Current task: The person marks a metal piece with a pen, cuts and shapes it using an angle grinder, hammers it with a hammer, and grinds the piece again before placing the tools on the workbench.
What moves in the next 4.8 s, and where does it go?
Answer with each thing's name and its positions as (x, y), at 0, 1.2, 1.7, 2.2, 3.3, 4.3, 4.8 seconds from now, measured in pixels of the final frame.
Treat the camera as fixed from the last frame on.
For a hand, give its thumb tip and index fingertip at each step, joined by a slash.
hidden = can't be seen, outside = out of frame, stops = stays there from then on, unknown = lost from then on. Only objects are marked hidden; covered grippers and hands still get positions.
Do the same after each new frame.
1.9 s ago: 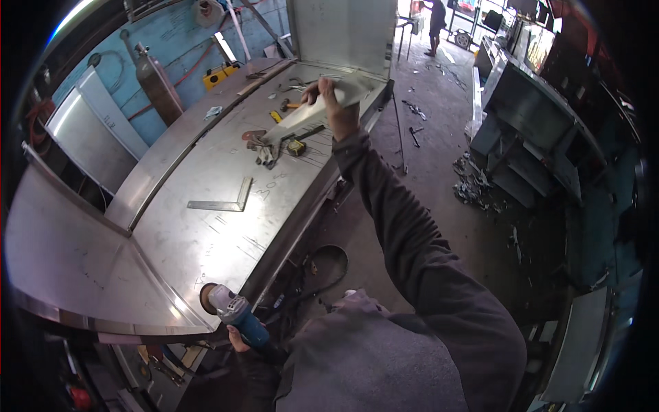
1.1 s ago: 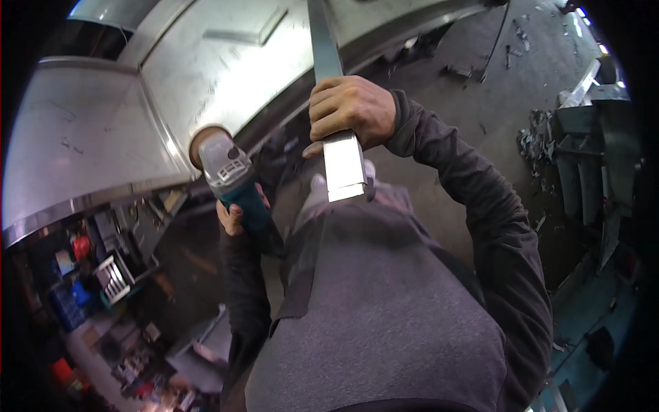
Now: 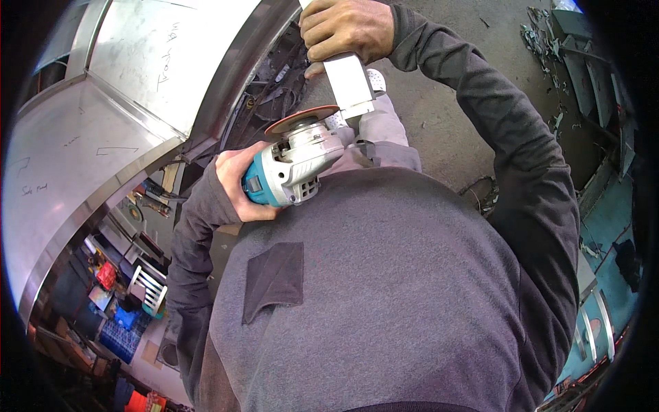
long steel strip: (340, 62) (330, 31) hidden hidden hidden hidden hidden
teal angle grinder: (288, 170) (304, 164) (183, 66) (182, 28) (184, 50) stops
left hand: (273, 217)/(276, 144) (288, 205)/(292, 138) (163, 63)/(190, 48) (204, 34)/(172, 44) unknown

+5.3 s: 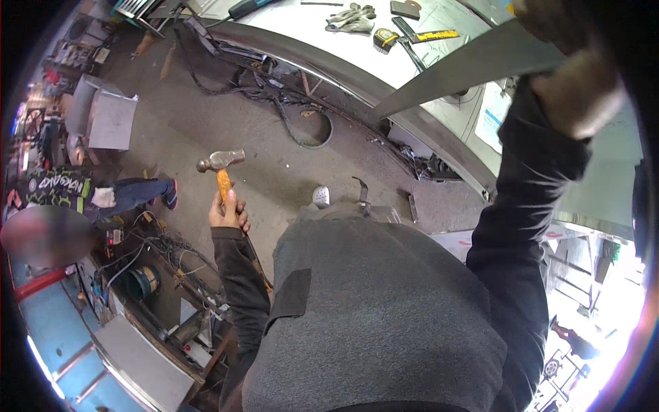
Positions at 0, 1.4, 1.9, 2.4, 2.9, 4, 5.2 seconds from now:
long steel strip: (474, 64) (347, 176) (355, 195) (345, 199) (354, 184) (371, 183) (407, 158)
orange-handled hammer: (223, 187) (281, 250) (353, 209) (344, 203) (368, 178) (351, 193) (330, 190)
left hand: (228, 189)/(230, 182) (284, 255)/(276, 246) (348, 222)/(342, 203) (343, 211)/(336, 196) (366, 187)/(360, 176) (356, 200)/(346, 196) (336, 195)/(329, 188)

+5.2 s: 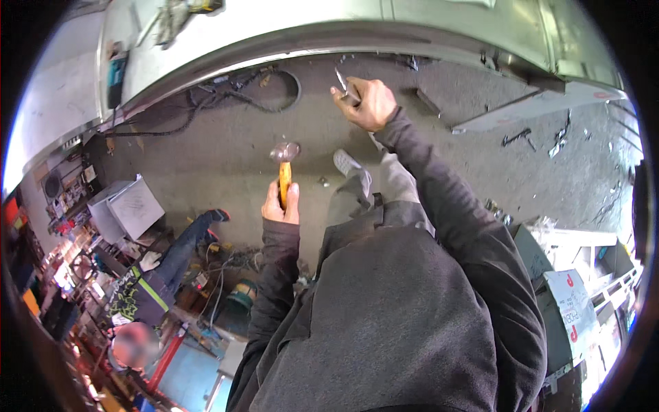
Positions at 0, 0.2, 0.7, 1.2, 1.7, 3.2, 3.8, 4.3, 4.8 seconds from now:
long steel strip: (347, 88) (365, 68) (296, 57) (255, 48) (280, 18) (254, 16) (288, 14) (183, 35) (153, 179)
teal angle grinder: (116, 74) (116, 74) (116, 74) (116, 74) (116, 74) (129, 66) (109, 76) stops
orange-handled hammer: (284, 183) (247, 181) (124, 340) (36, 264) (158, 52) (170, 37) (186, 22) (154, 185) (207, 300)
left hand: (293, 184)/(288, 178) (253, 185)/(248, 178) (148, 407)/(97, 378) unknown
right hand: (335, 97)/(354, 95) (354, 107)/(369, 85) (312, 96)/(339, 83) (283, 57)/(303, 40) (249, 45)/(251, 29) (206, 63)/(217, 44) (217, 99)/(223, 81) (207, 160)/(208, 153) (212, 257)/(213, 257)

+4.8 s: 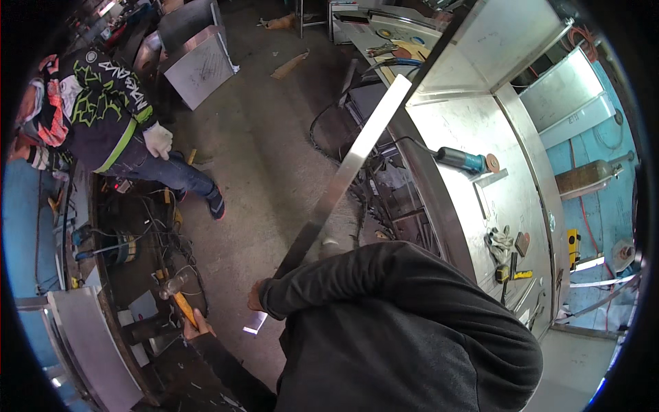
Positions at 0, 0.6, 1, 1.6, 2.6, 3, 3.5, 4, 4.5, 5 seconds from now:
long steel strip: (335, 191) (330, 87) (362, 52) (388, 42) (388, 42) (387, 42) (385, 40) (383, 39) (385, 37) outside
orange-handled hammer: (185, 309) (220, 193) (232, 140) (253, 75) (317, 56) (321, 49) (321, 57) (315, 50) (306, 59) (252, 51)
left hand: (195, 310)/(200, 313) (226, 196)/(226, 208) (237, 143)/(234, 152) (255, 78)/(250, 85) (317, 57)/(313, 66) (322, 50)/(318, 59) (327, 58)/(322, 64) (324, 50)/(322, 54) (307, 58)/(310, 67) (259, 54)/(255, 59)
right hand: (267, 308)/(258, 302) (291, 140)/(288, 134) (322, 80)/(324, 77) (360, 60)/(358, 51) (353, 46)/(355, 50) (353, 44)/(356, 49) (353, 44)/(356, 49) (353, 43)/(357, 48) (355, 48)/(358, 48) outside

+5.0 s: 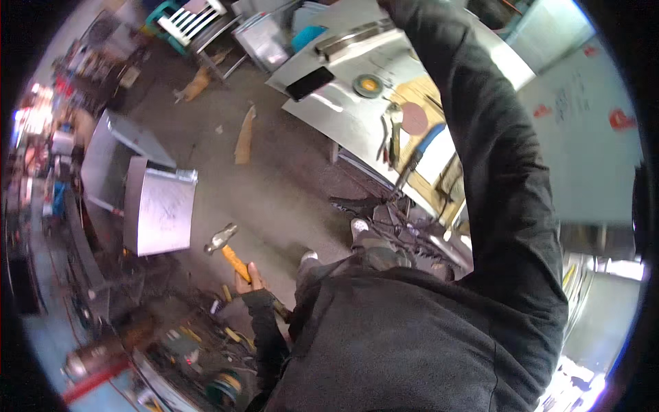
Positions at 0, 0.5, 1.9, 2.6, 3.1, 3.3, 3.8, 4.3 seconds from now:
long steel strip: (355, 37) (453, 368) (458, 382) (453, 349) stops
orange-handled hammer: (239, 267) outside (476, 326) (466, 357) (471, 350) (462, 345) (461, 340) (460, 339)
left hand: (250, 263)/(251, 269) outside (473, 340)/(472, 335) (466, 366)/(470, 362) (471, 360)/(475, 357) (462, 353)/(467, 350) (462, 347)/(467, 345) (462, 346)/(465, 344)

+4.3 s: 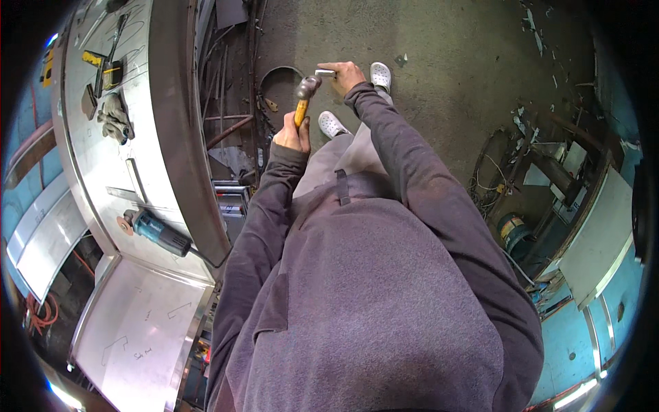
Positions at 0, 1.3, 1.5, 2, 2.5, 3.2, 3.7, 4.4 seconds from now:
long steel strip: (325, 73) hidden hidden hidden hidden (92, 165) (156, 179) (136, 198)
orange-handled hammer: (301, 113) (174, 156) (168, 144) (118, 132) (126, 122) stops
left hand: (304, 119)/(296, 113) (182, 153)/(170, 161) (177, 143)/(166, 151) (130, 111)/(119, 118) (139, 71)/(139, 73) (334, 130)/(330, 114) (206, 146)/(215, 157) (196, 183)/(188, 204)

